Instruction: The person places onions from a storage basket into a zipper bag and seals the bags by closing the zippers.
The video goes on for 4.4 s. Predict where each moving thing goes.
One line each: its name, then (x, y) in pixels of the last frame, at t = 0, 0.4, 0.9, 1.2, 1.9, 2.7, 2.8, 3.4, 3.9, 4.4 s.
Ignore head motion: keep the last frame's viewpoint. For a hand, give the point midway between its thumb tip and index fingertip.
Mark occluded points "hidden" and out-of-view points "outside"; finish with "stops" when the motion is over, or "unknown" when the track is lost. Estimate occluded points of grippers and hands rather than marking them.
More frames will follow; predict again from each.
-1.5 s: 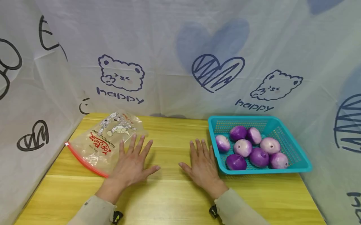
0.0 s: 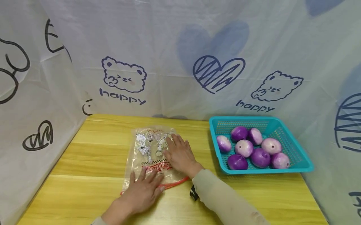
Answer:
clear printed zipper bag with red zip: (152, 159) (156, 164) (158, 169) (154, 170) (147, 170) (141, 166) (139, 166) (150, 163) (158, 173) (164, 166)
left hand: (163, 177) (167, 176) (163, 142) (154, 152) (167, 165) (171, 162) (169, 162) (170, 154) (162, 155) (163, 145)
right hand: (165, 142) (168, 145) (178, 166) (181, 159) (187, 148) (205, 154) (205, 154) (186, 154) (186, 153) (197, 153)

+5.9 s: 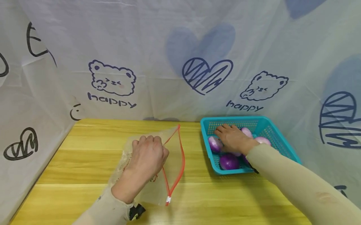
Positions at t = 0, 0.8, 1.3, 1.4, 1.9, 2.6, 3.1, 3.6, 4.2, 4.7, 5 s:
clear printed zipper bag with red zip: (150, 170) (150, 169) (148, 165) (148, 164) (147, 163) (156, 163) (156, 160) (162, 162) stops
white and purple onion: (215, 144) (216, 141) (216, 129) (211, 128) (177, 144) (168, 153) (160, 157) (163, 164) (160, 166) (160, 168) (159, 171)
left hand: (158, 149) (158, 148) (155, 146) (155, 145) (155, 144) (156, 142) (149, 142) (157, 142) (157, 142) (158, 145) (159, 146)
right hand: (214, 139) (215, 140) (215, 129) (211, 128) (178, 143) (176, 145) (190, 141) (187, 143) (213, 144) (229, 153) (223, 155)

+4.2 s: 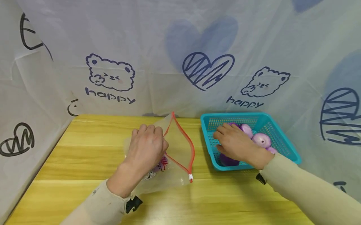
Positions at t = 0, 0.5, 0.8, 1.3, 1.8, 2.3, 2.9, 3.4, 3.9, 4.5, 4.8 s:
white and purple onion: (161, 163) (161, 166) (160, 168) (158, 170) (158, 170) (157, 169) (155, 167) (154, 167) (153, 166) (150, 165) hidden
dark purple onion: (229, 161) (229, 161) (224, 157) (219, 151) (218, 144) (221, 129) (220, 119) (202, 123) (178, 138) (168, 144) (173, 144)
right hand: (213, 141) (229, 150) (223, 152) (218, 150) (217, 142) (220, 129) (219, 119) (202, 123) (179, 138) (185, 133) (186, 137)

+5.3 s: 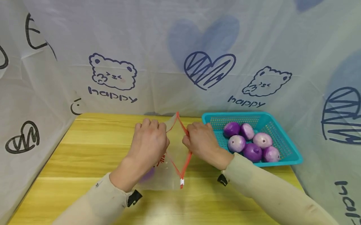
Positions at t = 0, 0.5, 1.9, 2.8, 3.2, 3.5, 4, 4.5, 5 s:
pale lilac onion: (236, 144) (236, 144) (234, 144) (232, 137) (230, 132) (228, 127) (213, 119) (187, 132) (178, 138)
right hand: (188, 136) (199, 132) (234, 144) (232, 138) (230, 132) (229, 128) (215, 120) (189, 132) (180, 135)

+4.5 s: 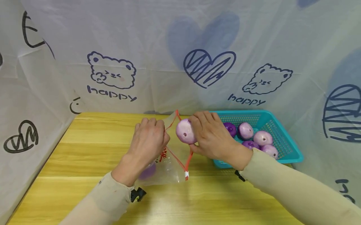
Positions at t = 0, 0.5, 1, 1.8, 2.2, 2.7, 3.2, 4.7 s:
pale lilac onion: (186, 131) (177, 136) hidden hidden hidden hidden hidden hidden
dark purple onion: (230, 129) (230, 129) (230, 129) (230, 129) (230, 129) (230, 129) (223, 129) (220, 118)
right hand: (189, 131) (180, 134) (180, 135) (198, 122) (219, 119) (224, 123) (226, 126) (224, 120)

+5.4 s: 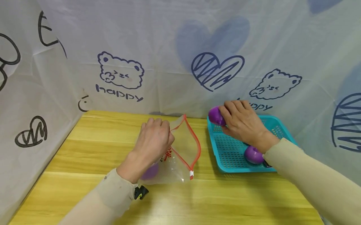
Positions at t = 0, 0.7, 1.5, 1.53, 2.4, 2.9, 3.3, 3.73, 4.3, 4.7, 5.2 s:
dark purple onion: (217, 116) (186, 146) (169, 148) stops
purple onion: (254, 155) (254, 155) (254, 155) (254, 155) (254, 155) (250, 153) (247, 149) (246, 148) (237, 135) (229, 128) (200, 128)
right hand: (219, 117) (188, 143) (200, 139) (202, 138) (244, 139) (249, 145) (247, 147) (244, 147) (235, 136) (229, 130) (199, 129)

